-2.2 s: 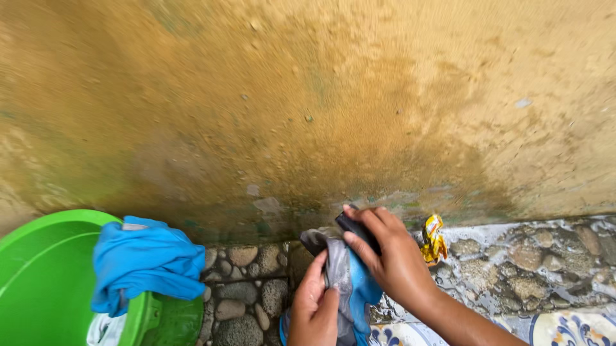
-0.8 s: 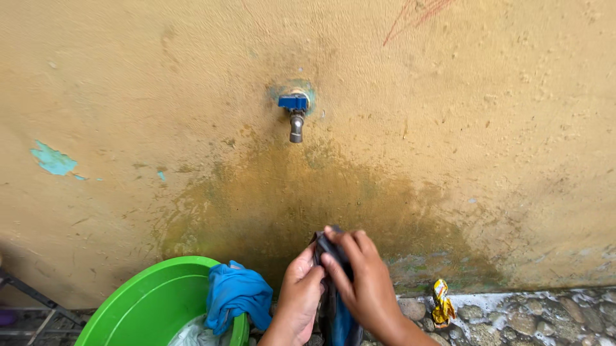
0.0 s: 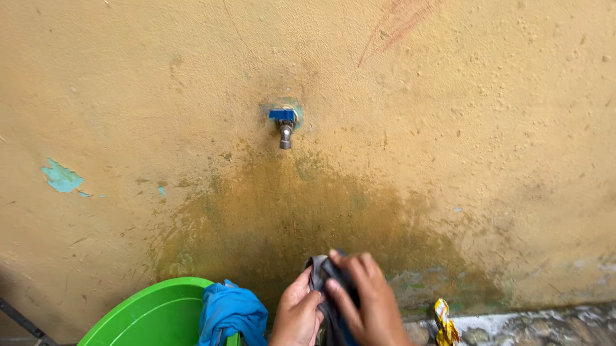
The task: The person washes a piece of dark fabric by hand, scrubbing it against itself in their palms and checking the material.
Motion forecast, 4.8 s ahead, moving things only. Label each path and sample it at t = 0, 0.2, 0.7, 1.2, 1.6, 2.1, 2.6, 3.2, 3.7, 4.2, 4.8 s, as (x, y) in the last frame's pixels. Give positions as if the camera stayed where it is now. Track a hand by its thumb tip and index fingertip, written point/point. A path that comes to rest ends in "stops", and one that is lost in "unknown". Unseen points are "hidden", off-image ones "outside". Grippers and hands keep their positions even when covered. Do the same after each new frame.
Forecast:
grey and blue garment: (329, 309) (335, 308) (350, 324) (339, 332) outside (349, 344) (338, 344) outside outside outside outside
black scrub brush: (341, 276) (347, 262) (360, 269) (343, 273) (330, 288) (356, 281) (345, 295) (348, 296) (349, 300) (357, 296) (348, 307)
left hand: (322, 295)/(326, 261) (326, 299)/(330, 264) (336, 306)/(339, 274) (325, 315)/(324, 286) (325, 316)/(330, 292) (340, 325)/(342, 295) (324, 321)/(324, 291) (332, 326)/(334, 293) (333, 326)/(331, 298) (336, 327)/(337, 300) (333, 331)/(330, 303)
right hand: (331, 284)/(335, 255) (339, 263)/(345, 241) (350, 271)/(355, 250) (333, 275)/(337, 255) (322, 296)/(325, 273) (350, 280)/(354, 268) (337, 298)/(340, 279) (340, 303)/(343, 280) (339, 307)/(344, 284) (349, 296)/(353, 280) (340, 315)/(344, 293)

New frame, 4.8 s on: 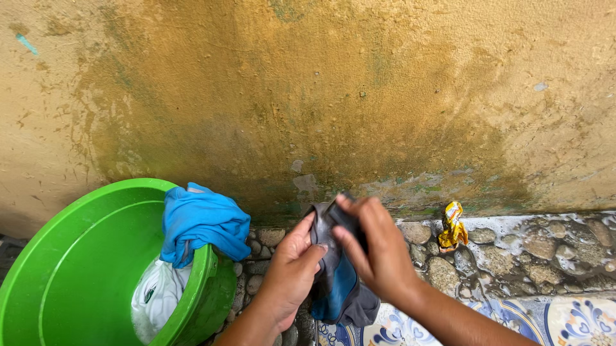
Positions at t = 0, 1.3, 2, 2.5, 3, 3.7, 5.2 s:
black scrub brush: (347, 221) (364, 221) (360, 227) (350, 238) (346, 242) (363, 214) (346, 222)
left hand: (326, 246)/(323, 209) (332, 251)/(340, 215) (328, 249)/(336, 216) (325, 247)/(330, 212) (327, 240)/(332, 213) (328, 252)/(337, 223) (330, 241)/(336, 210)
right hand: (336, 231)/(343, 202) (349, 229)/(355, 204) (344, 235)/(347, 206) (339, 259)/(339, 228) (335, 264)/(334, 233) (350, 216)/(355, 195) (337, 234)/(344, 210)

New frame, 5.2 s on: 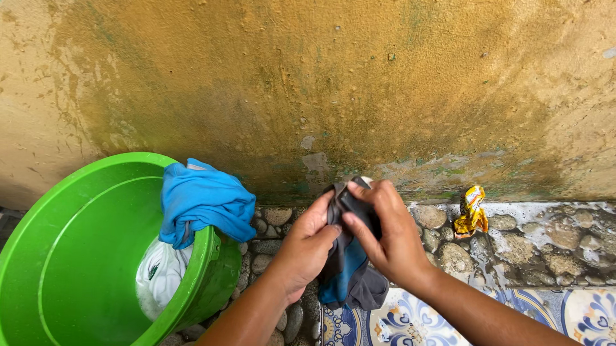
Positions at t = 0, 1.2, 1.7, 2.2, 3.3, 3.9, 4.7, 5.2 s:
grey and blue garment: (346, 259) (352, 265) (349, 275) (349, 276) (352, 266) (353, 271) (354, 278) (363, 258)
black scrub brush: (358, 206) (363, 195) (351, 225) (356, 227) (365, 221) (361, 223) (361, 223) (383, 198)
left hand: (340, 226)/(347, 192) (345, 241)/(350, 207) (340, 238)/(345, 202) (342, 238)/(347, 202) (340, 242)/(343, 204) (343, 239)/(350, 204) (357, 244)/(367, 225) (356, 243)/(358, 203)
right hand: (348, 219)/(356, 193) (351, 194)/(364, 175) (341, 238)/(346, 203) (347, 246)/(354, 213) (356, 236)/(365, 210) (351, 233)/(361, 202) (350, 241)/(358, 208) (370, 205)/(384, 187)

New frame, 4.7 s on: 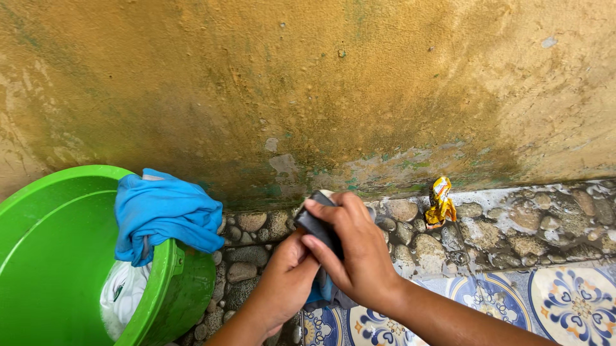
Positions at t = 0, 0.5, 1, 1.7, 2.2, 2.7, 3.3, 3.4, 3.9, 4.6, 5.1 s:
grey and blue garment: (322, 279) (330, 258) (327, 265) (324, 262) (319, 268) (328, 256) (330, 262) (326, 258) stops
black scrub brush: (321, 224) (342, 196) (335, 205) (332, 215) (325, 223) (346, 205) (346, 219) (342, 216) (346, 214) (346, 203) (337, 213)
left hand: (323, 245)/(334, 225) (321, 243)/(322, 203) (319, 243)/(324, 202) (314, 242)/(318, 203) (312, 234)/(317, 198) (319, 239)/(323, 200) (321, 243)/(325, 204) (314, 238)/(321, 201) (319, 239)/(323, 201) (322, 242)/(327, 204) (317, 240)/(320, 206)
right hand: (311, 243)/(317, 208) (330, 205)/(343, 186) (326, 218)/(336, 186) (322, 227)/(330, 195) (317, 243)/(324, 210) (334, 218)/(345, 191) (334, 231)/(346, 204) (330, 233)/(339, 204) (334, 225)/(347, 208) (335, 213)/(343, 183) (332, 230)/(336, 199)

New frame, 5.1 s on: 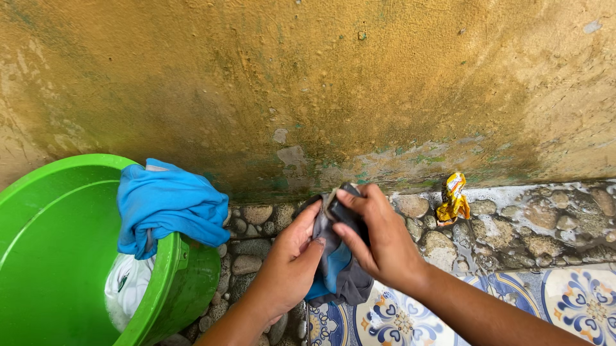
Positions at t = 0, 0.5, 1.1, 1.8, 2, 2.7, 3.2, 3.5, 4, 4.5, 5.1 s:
grey and blue garment: (335, 258) (336, 262) (335, 263) (340, 256) (338, 261) (342, 256) (340, 254) (340, 255) (333, 275) (342, 259) (337, 264)
black scrub brush: (346, 211) (347, 210) (347, 216) (364, 189) (347, 206) (370, 194) (362, 194) (360, 198) (332, 218) (360, 206) (348, 206)
left hand: (324, 239)/(328, 203) (329, 243)/(337, 202) (327, 240)/(334, 201) (336, 240)/(342, 203) (325, 236)/(333, 199) (337, 239)/(344, 204) (331, 234)/(337, 196) (335, 238)/(342, 200) (329, 236)/(340, 216) (335, 242)/(343, 202) (332, 239)/(338, 199)
right hand: (340, 230)/(346, 197) (338, 231)/(347, 195) (340, 240)/(348, 203) (352, 190)/(367, 165) (340, 224)/(349, 189) (358, 196)/(373, 179) (348, 198)/(364, 177) (346, 200)/(360, 179) (326, 242)/(334, 207) (348, 220)/(361, 192) (338, 222)/(350, 195)

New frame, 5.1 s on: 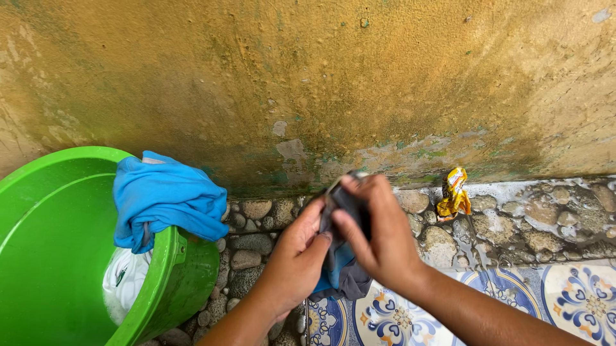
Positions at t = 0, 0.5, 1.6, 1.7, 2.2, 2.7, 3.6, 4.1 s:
grey and blue garment: (337, 258) (342, 248) (338, 250) (343, 246) (336, 248) (331, 255) (331, 258) (340, 244)
black scrub brush: (349, 200) (368, 192) (352, 205) (371, 188) (348, 203) (346, 223) (337, 214) (385, 188)
left hand: (332, 233)/(340, 193) (336, 234)/(344, 194) (328, 230)/(334, 191) (335, 234)/(341, 193) (325, 229)/(331, 187) (323, 228)/(330, 191) (320, 238)/(326, 199) (323, 238)/(331, 198)
right hand: (338, 216)/(352, 189) (354, 194)/(369, 173) (341, 220)/(351, 188) (358, 189)/(373, 168) (337, 219)/(348, 184) (338, 245)/(345, 209) (330, 231)/(335, 194) (377, 182)/(385, 168)

